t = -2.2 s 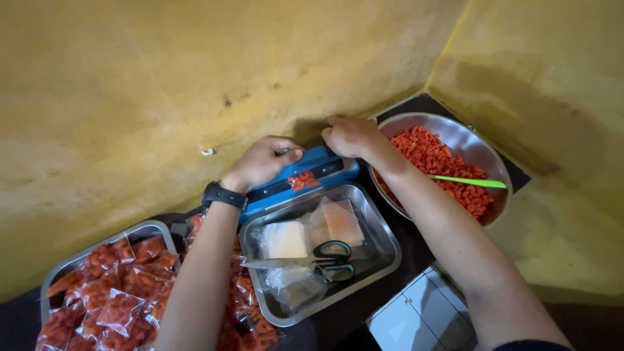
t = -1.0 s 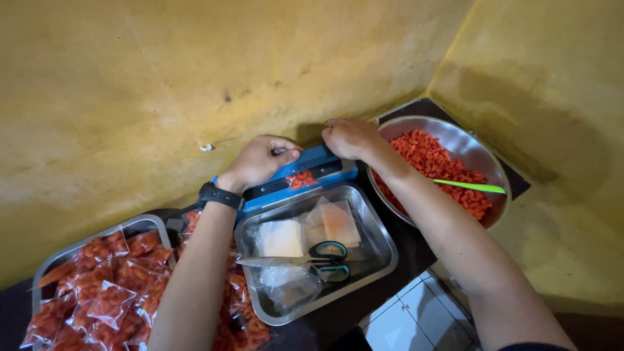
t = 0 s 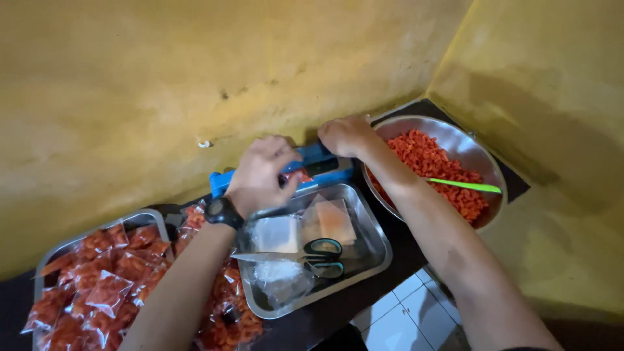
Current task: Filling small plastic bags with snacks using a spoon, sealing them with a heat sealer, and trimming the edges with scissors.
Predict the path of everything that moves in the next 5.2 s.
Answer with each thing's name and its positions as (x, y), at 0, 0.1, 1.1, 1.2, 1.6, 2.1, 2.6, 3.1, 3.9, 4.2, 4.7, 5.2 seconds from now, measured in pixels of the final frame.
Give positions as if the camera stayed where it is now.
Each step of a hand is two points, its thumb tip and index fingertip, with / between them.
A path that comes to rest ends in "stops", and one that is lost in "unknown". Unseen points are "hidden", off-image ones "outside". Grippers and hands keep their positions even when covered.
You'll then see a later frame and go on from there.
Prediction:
blue heat sealer: (304, 164) (309, 164) (279, 165) stops
small filled snack bag: (297, 176) (302, 180) (303, 176) (302, 176) (300, 173) (310, 182) (321, 205) (317, 218) (321, 219) (328, 216) (329, 218) (309, 211)
left hand: (306, 176)/(302, 162) (310, 188)/(301, 173) (294, 188)/(293, 183) (295, 186)/(290, 187) (296, 183)/(287, 186) (304, 200)/(298, 180) (316, 212)/(318, 198) (310, 223)/(314, 222) (312, 222)/(311, 216) (334, 212)/(334, 207) (331, 210)/(336, 216) (326, 222)/(321, 199)
right hand: (323, 130)/(330, 139) (325, 127)/(332, 137) (314, 169)/(314, 175) (313, 170)/(323, 182) (308, 169)/(308, 179) (319, 180)/(320, 184) (340, 210)/(362, 172) (326, 215)/(324, 210) (333, 221)/(334, 214) (338, 219)/(338, 212) (341, 219)/(342, 209) (337, 215)/(337, 210)

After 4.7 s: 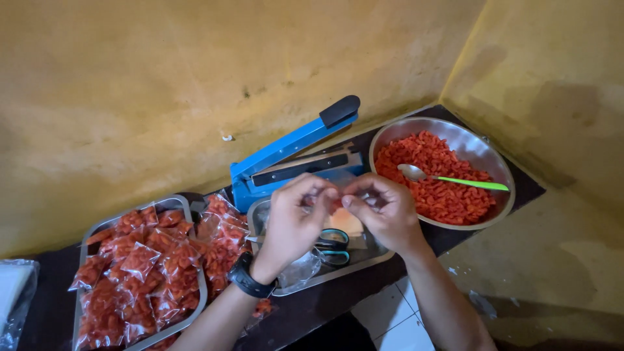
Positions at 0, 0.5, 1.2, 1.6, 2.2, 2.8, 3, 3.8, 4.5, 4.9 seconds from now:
small filled snack bag: (334, 201) (316, 195) (246, 216) (226, 224) (243, 225) (278, 181) (281, 178) (265, 176) (277, 180) (275, 179)
black and teal scissors: (320, 246) (320, 246) (282, 242) (270, 212) (266, 224) (315, 179) (320, 173) (281, 178) (283, 191) (286, 189)
left hand: (335, 190)/(339, 195) (331, 202)/(327, 181) (276, 214)/(252, 208) (260, 222)/(238, 214) (274, 227)/(258, 218) (303, 179)/(298, 175) (311, 180)/(302, 175) (292, 165)/(289, 171) (304, 173)/(301, 176) (300, 169)/(297, 172)
right hand: (346, 202)/(347, 193) (343, 199)/(343, 195) (304, 247)/(302, 236) (309, 215)/(304, 201) (324, 228)/(312, 215) (349, 188)/(338, 172) (352, 186)/(343, 170) (338, 188)/(331, 179) (342, 191)/(337, 186) (347, 190)/(341, 181)

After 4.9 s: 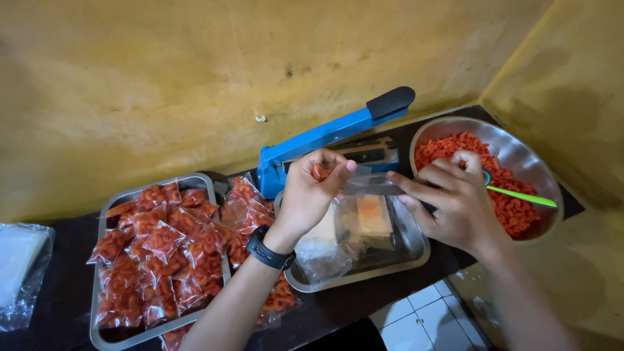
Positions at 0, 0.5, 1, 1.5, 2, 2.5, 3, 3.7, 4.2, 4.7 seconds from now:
small filled snack bag: (324, 173) (326, 174) (325, 174) (326, 173) (327, 173) (316, 168) (345, 165) (326, 157) (323, 153) (301, 139)
black and teal scissors: (388, 189) (387, 191) (391, 187) (390, 192) (392, 190) (391, 186) (392, 173) (346, 182) (351, 179) (357, 192)
left hand: (352, 164)/(348, 168) (354, 167)/(351, 171) (354, 168)/(348, 170) (355, 171)/(347, 169) (357, 172)/(348, 169) (343, 163)/(339, 161) (362, 174)/(347, 149) (337, 158)/(334, 151) (337, 155)/(332, 147) (309, 141)/(309, 130)
right hand: (401, 192)/(394, 182) (398, 193)/(391, 184) (401, 191)/(393, 179) (404, 194)/(394, 184) (407, 195)/(396, 182) (407, 192)/(397, 181) (370, 173)/(369, 175) (343, 176)/(358, 157) (358, 204)/(368, 187) (378, 216)/(357, 208)

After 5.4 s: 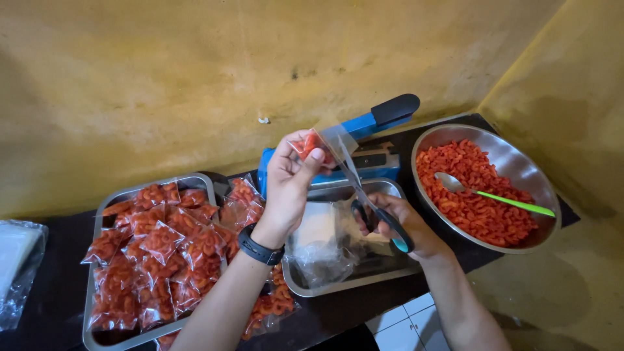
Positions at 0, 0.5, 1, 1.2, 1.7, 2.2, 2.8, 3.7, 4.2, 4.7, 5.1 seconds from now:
small filled snack bag: (312, 145) (318, 150) (319, 152) (324, 156) (329, 160) (318, 156) (313, 186) (292, 190) (272, 202) (264, 203) (231, 196)
black and teal scissors: (361, 194) (362, 194) (365, 197) (365, 197) (365, 199) (367, 197) (346, 234) stops
left hand: (319, 151)/(313, 132) (326, 157)/(322, 138) (328, 159)/(325, 141) (337, 163)/(332, 146) (340, 166)/(337, 149) (323, 159)/(321, 144) (311, 189)/(301, 183) (232, 195)/(235, 178) (288, 214)/(277, 216) (262, 209)/(259, 202) (211, 210)/(205, 185)
right hand: (380, 231)/(365, 212) (381, 232)/(365, 214) (379, 233)/(369, 218) (379, 235)/(369, 218) (371, 232)/(371, 219) (377, 225)/(380, 209) (345, 202)/(342, 183) (301, 187)/(307, 189) (273, 207)/(274, 197) (265, 201)/(267, 196) (241, 190)/(241, 188)

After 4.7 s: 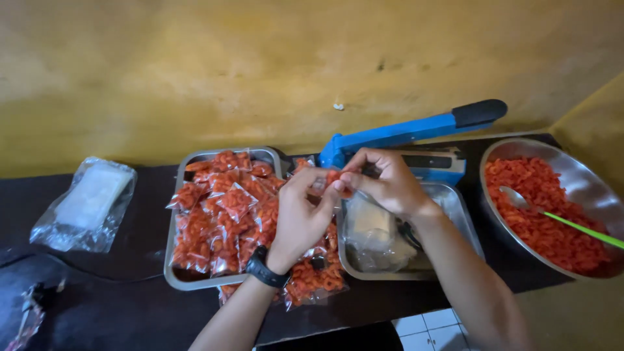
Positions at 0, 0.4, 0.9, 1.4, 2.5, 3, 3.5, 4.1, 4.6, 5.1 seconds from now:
small filled snack bag: (336, 181) (305, 173) (253, 184) hidden (259, 190) stops
black and teal scissors: (407, 232) (407, 232) (407, 232) (407, 232) (407, 232) (394, 215) (404, 216) (413, 223) (419, 236) (415, 241)
left hand: (340, 184)/(339, 178) (296, 177)/(296, 154) (259, 199)/(256, 180) (287, 195)/(280, 186) (308, 248)/(285, 213) (338, 229)/(329, 213) (324, 190)/(318, 178) (366, 232)/(372, 222) (403, 248)/(393, 238) (390, 217)/(398, 214)
right hand: (341, 178)/(343, 175) (316, 167)/(316, 165) (268, 184)/(263, 173) (322, 192)/(314, 186) (328, 221)/(320, 213) (394, 222)/(389, 211) (385, 213)/(379, 206) (391, 249)/(391, 229) (411, 252)/(415, 220) (410, 243)/(407, 230)

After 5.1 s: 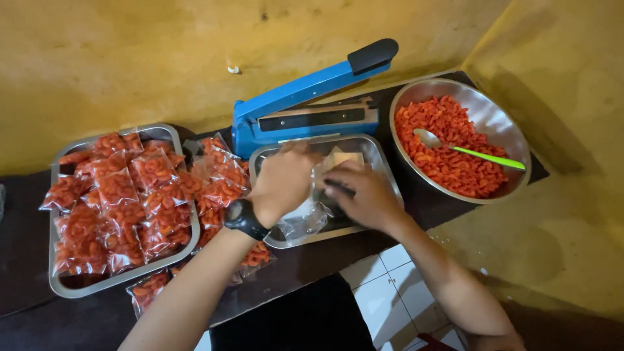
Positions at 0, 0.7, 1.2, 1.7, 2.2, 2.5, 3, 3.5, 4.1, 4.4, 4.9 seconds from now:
small empty clear plastic bag: hidden (340, 172) (359, 149) (409, 174) (437, 174) (461, 165) (476, 149) (469, 109) (464, 113) (459, 115) (455, 116)
green-handled metal spoon: (466, 152) (466, 152) (466, 152) (466, 152) (466, 152) (466, 152) (464, 149) (462, 146) (464, 144) (457, 147) (508, 134)
left hand: (307, 172)/(316, 167) (326, 176)/(322, 153) (355, 158)/(363, 137) (391, 149)/(403, 151) (439, 172)/(439, 154) (453, 165)/(475, 135) (483, 138)/(489, 131) (466, 100)/(460, 99) (456, 104)/(455, 105) (450, 107)/(450, 109) (440, 111)/(447, 105)
right hand: (329, 194)/(324, 182) (348, 179)/(349, 166) (357, 155)/(358, 152) (398, 153)/(396, 176) (439, 170)/(441, 171) (479, 163)/(461, 171) (478, 156)/(476, 144) (478, 146)/(479, 142) (481, 148)/(479, 147) (473, 151)/(474, 151) (541, 140)/(532, 140)

